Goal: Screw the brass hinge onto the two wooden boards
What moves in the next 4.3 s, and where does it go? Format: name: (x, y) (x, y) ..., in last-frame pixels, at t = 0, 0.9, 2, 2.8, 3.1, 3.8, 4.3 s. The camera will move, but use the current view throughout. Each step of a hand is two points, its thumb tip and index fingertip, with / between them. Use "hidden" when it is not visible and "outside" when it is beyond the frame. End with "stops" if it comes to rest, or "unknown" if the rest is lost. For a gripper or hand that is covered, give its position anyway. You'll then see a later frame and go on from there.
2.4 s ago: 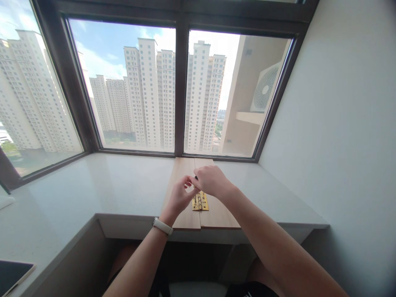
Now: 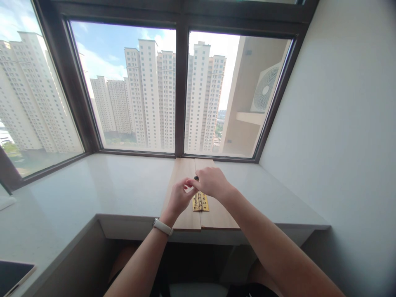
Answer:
yellow and black screwdriver: (197, 183) (196, 185) (195, 184) (195, 184) (196, 184) (196, 182) (231, 186)
left hand: (199, 187)/(196, 188) (199, 189)/(197, 184) (198, 188)/(197, 189) (200, 191)/(198, 187) (200, 191)/(198, 187) (199, 186)/(195, 187) (188, 184)/(190, 184)
right hand: (190, 180)/(200, 181) (193, 182)/(199, 183) (196, 185)/(197, 185) (193, 183)/(198, 184) (193, 182)/(200, 184) (190, 179)/(198, 181) (232, 174)/(236, 181)

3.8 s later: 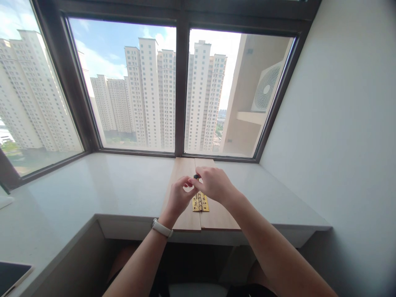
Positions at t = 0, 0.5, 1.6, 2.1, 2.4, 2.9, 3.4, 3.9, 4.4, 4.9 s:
yellow and black screwdriver: (197, 182) (233, 187) (224, 201) (214, 214) (212, 214) (212, 215) (214, 215) (226, 184) (215, 185) (211, 184)
small metal screw: hidden (189, 185) (202, 193) hidden hidden hidden hidden hidden hidden hidden
left hand: (199, 186)/(196, 188) (188, 185)/(190, 184) (203, 192)/(203, 192) (206, 197)/(207, 196) (208, 200)/(210, 198) (207, 201)/(209, 201) stops
right hand: (190, 179)/(199, 181) (233, 174)/(238, 182) (216, 202)/(220, 203) (210, 213)/(211, 216) (211, 214)/(211, 216) (211, 214)/(212, 217) (212, 213)/(214, 216) (232, 168)/(228, 181) (220, 170)/(218, 181) (209, 172)/(214, 180)

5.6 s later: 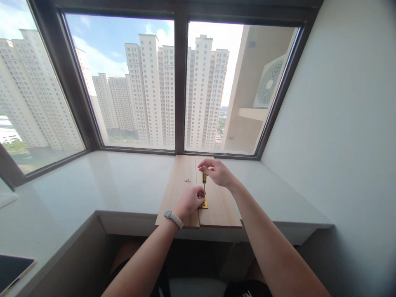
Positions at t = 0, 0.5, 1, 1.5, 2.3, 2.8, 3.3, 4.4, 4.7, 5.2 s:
left hand: (204, 198)/(206, 197) (203, 187)/(205, 185) (214, 184)/(210, 176) (209, 182)/(211, 179) (210, 184)/(210, 178) (212, 185)/(209, 180) (211, 188)/(211, 180) (213, 186)/(209, 182) (210, 183)/(209, 183) (211, 186)/(210, 178)
right hand: (201, 168)/(199, 169) (210, 170)/(204, 167) (206, 168)/(212, 172) (211, 173)/(205, 172) (211, 172)/(205, 172) (204, 171)/(213, 177) (209, 173)/(210, 176) (203, 172)/(211, 177) (204, 176)/(204, 172) (205, 174)/(212, 177)

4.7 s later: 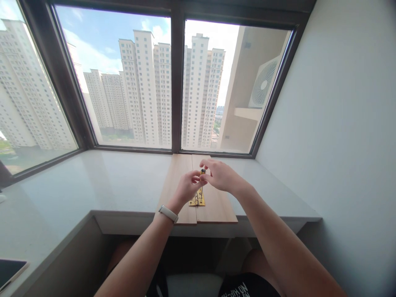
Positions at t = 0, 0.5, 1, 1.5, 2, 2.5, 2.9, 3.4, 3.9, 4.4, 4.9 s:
right hand: (201, 174)/(201, 170) (202, 171)/(208, 174) (198, 172)/(207, 175) (203, 174)/(205, 176) (200, 171)/(209, 177) (202, 177)/(201, 174) (204, 175)/(207, 177) (200, 170)/(210, 177) (207, 177)/(204, 179) (202, 176)/(208, 177) (199, 172)/(208, 177)

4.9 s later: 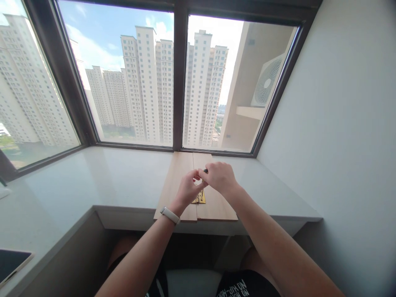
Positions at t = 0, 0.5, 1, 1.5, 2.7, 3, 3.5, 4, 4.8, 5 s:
right hand: (201, 169)/(209, 175) (205, 174)/(201, 171) (205, 175)/(207, 176) (200, 171)/(208, 175) (206, 172)/(208, 175) (201, 171)/(210, 173) stops

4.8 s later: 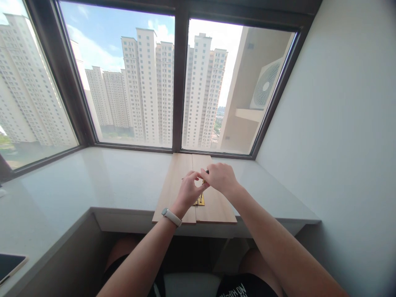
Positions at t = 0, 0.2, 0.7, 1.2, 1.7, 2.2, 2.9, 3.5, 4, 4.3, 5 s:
yellow and black screwdriver: (205, 180) (204, 180) (204, 179) (204, 179) (203, 180) (205, 179) (203, 179) (204, 181) (204, 182) (204, 182) (236, 190)
small metal screw: (183, 178) (183, 178) (183, 178) (183, 178) (183, 178) (183, 178) (183, 178) (185, 178) (186, 179) (186, 181) (189, 191)
left hand: (209, 183)/(205, 182) (208, 182)/(205, 182) (207, 182)/(208, 180) (205, 182)/(208, 180) (206, 186)/(206, 180) (206, 182)/(206, 180) (205, 183)/(207, 182) (190, 177)/(193, 172) (183, 179)/(185, 177) (185, 179)/(185, 182) (189, 191)/(190, 191)
right hand: (203, 169)/(210, 176) (201, 170)/(211, 176) (207, 175)/(209, 178) (206, 174)/(208, 176) (202, 172)/(207, 177) (200, 171)/(210, 177) (205, 176)/(207, 178) (202, 172)/(208, 175) (204, 170)/(210, 176) (204, 171)/(209, 175) (249, 174)/(243, 177)

